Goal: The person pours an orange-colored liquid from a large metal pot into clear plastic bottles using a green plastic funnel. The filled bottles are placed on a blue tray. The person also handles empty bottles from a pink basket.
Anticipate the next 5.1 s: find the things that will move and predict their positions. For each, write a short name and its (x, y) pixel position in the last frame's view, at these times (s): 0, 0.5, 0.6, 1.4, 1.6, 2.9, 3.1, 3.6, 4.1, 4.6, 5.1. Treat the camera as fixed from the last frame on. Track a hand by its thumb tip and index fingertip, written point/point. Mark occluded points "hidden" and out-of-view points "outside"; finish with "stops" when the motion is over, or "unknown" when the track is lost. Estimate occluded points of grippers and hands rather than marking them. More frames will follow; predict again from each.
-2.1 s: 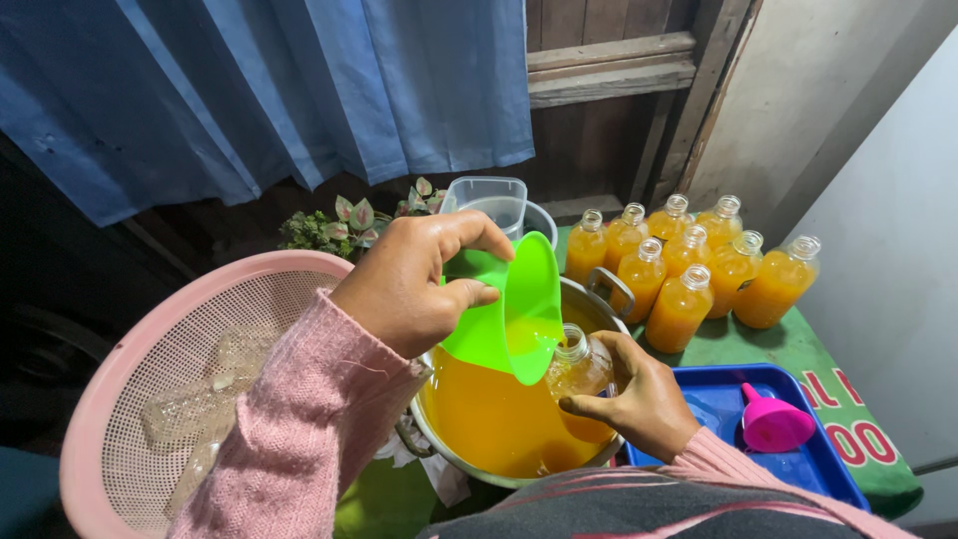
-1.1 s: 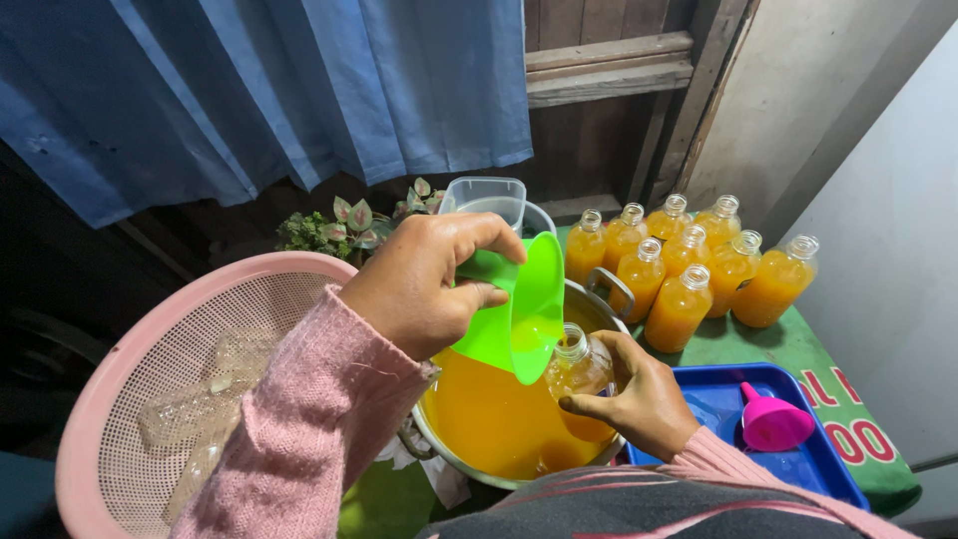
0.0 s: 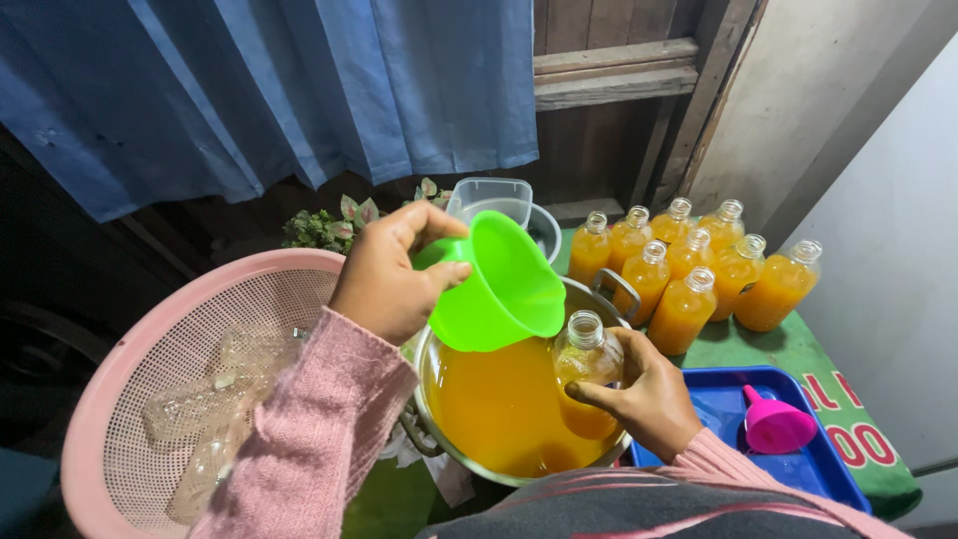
green plastic pouring cup: (494, 287) (495, 342) (494, 354) (506, 395) (504, 387) (491, 296) (492, 301) stops
left hand: (466, 266)/(464, 243) (479, 336)/(467, 325) (482, 361)/(470, 347) (495, 400)/(486, 381) (482, 376)/(475, 363) (458, 256)/(465, 242) (465, 259)/(472, 246) (473, 262)/(480, 252) (478, 261)/(483, 252) (484, 262)/(488, 253) (489, 261)/(494, 253)

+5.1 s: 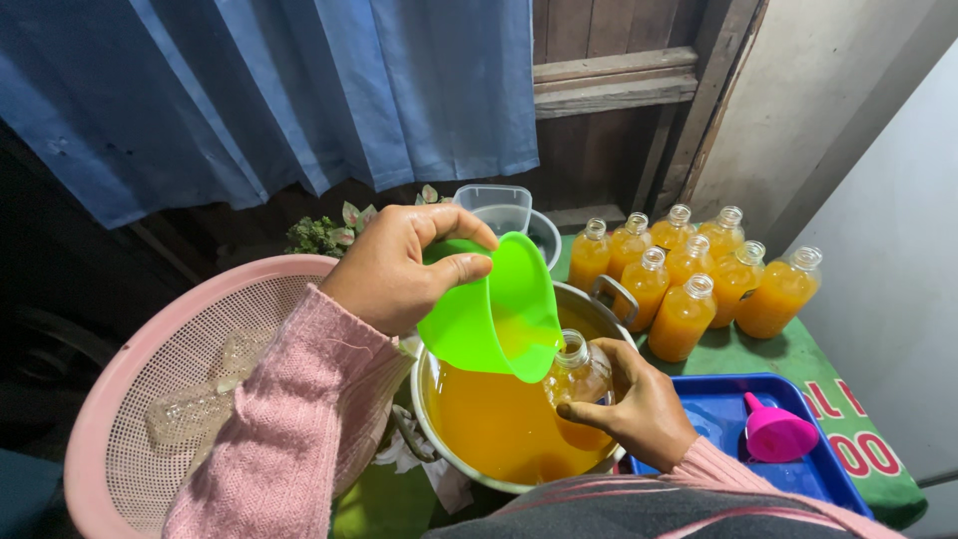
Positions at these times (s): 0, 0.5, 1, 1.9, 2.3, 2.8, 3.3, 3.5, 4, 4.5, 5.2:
green plastic pouring cup: (494, 310) (494, 309) (496, 309) (499, 310) (500, 311) (502, 312) (504, 313) (505, 315) (508, 315) (514, 315) (519, 316)
left hand: (490, 265)/(495, 258) (491, 264)/(499, 256) (496, 265)/(503, 257) (501, 266)/(505, 256) (504, 269)/(505, 258) (510, 269)/(513, 257) (512, 271)/(518, 261) (515, 274)/(521, 263) (524, 276)/(530, 264) (532, 280)/(537, 263) (535, 282)/(539, 263)

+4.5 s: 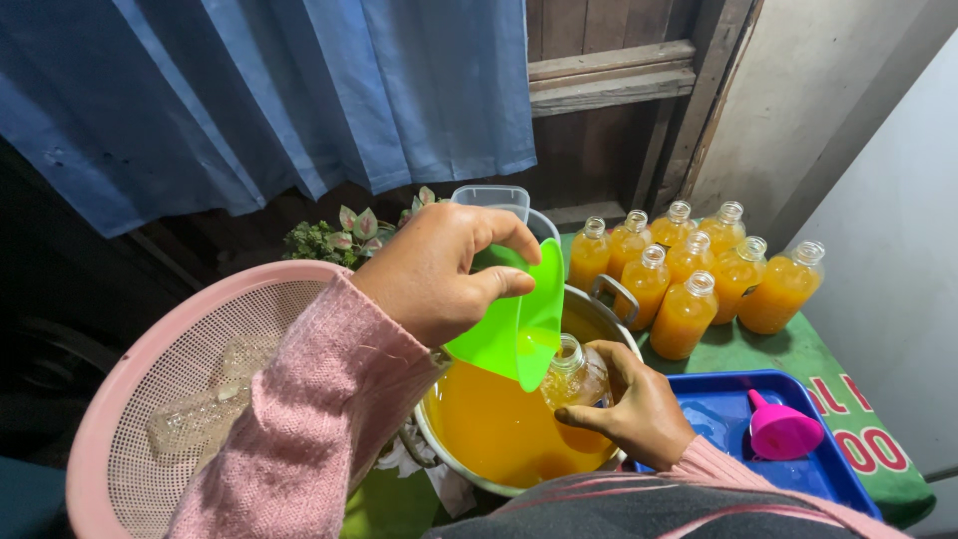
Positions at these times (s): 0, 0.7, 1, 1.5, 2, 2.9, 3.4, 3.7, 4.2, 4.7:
green plastic pouring cup: (512, 317) (516, 318) (487, 291) (494, 352) (478, 392) (481, 359) (467, 324) (471, 310) (479, 310) (480, 313)
left hand: (529, 282)/(534, 264) (532, 284)/(536, 265) (468, 253)/(472, 245) (484, 360)/(478, 341) (493, 422)/(494, 403) (443, 342)/(443, 330) (426, 291)/(430, 276) (436, 272)/(443, 255) (453, 271)/(462, 253) (461, 271)/(470, 257)

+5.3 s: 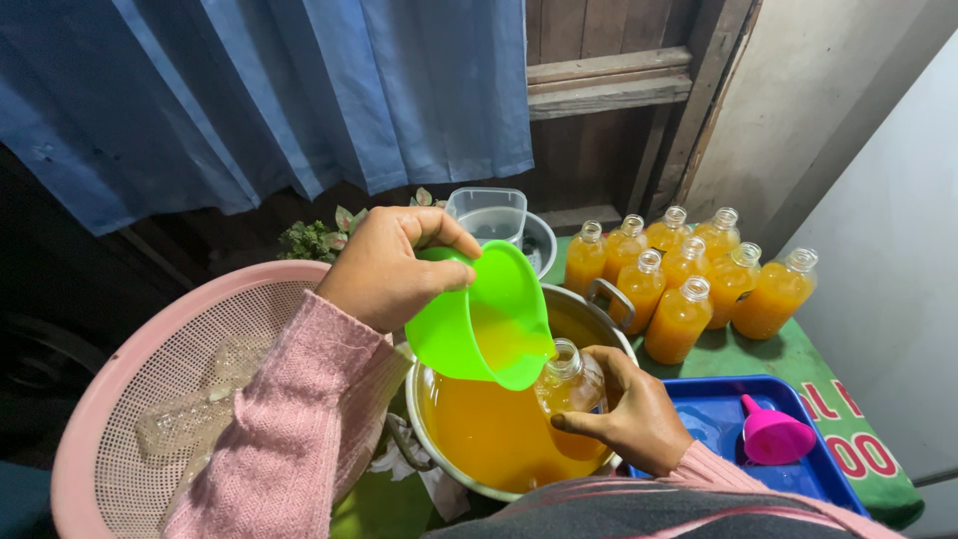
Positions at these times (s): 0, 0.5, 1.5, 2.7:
left hand: (465, 275)/(474, 261) (467, 275)/(476, 260) (477, 274)/(486, 262) (492, 279)/(504, 264)

